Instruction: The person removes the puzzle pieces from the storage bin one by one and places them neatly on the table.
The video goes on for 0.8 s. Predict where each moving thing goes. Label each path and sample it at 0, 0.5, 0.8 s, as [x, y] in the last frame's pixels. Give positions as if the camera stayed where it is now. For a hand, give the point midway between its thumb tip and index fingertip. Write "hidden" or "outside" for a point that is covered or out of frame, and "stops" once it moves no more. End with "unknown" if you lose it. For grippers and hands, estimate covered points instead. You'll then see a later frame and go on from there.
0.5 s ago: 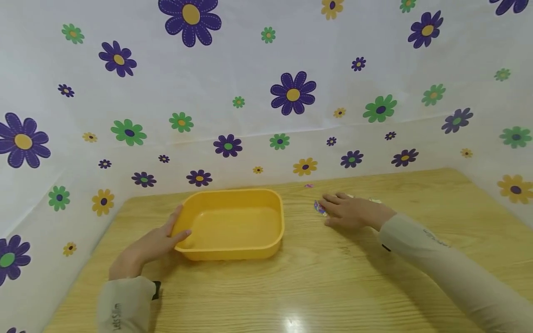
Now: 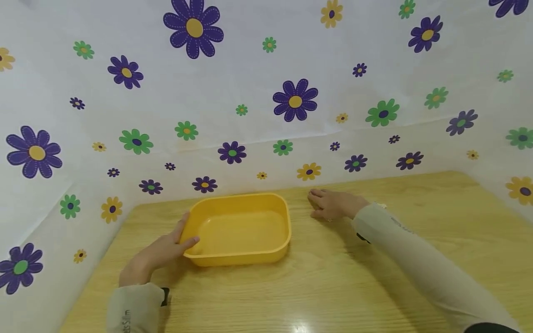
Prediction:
yellow plastic storage bin: [237, 228] [249, 228] [264, 231]
left hand: [198, 223] [209, 224] [218, 229]
right hand: [311, 203] [345, 212] [329, 220]

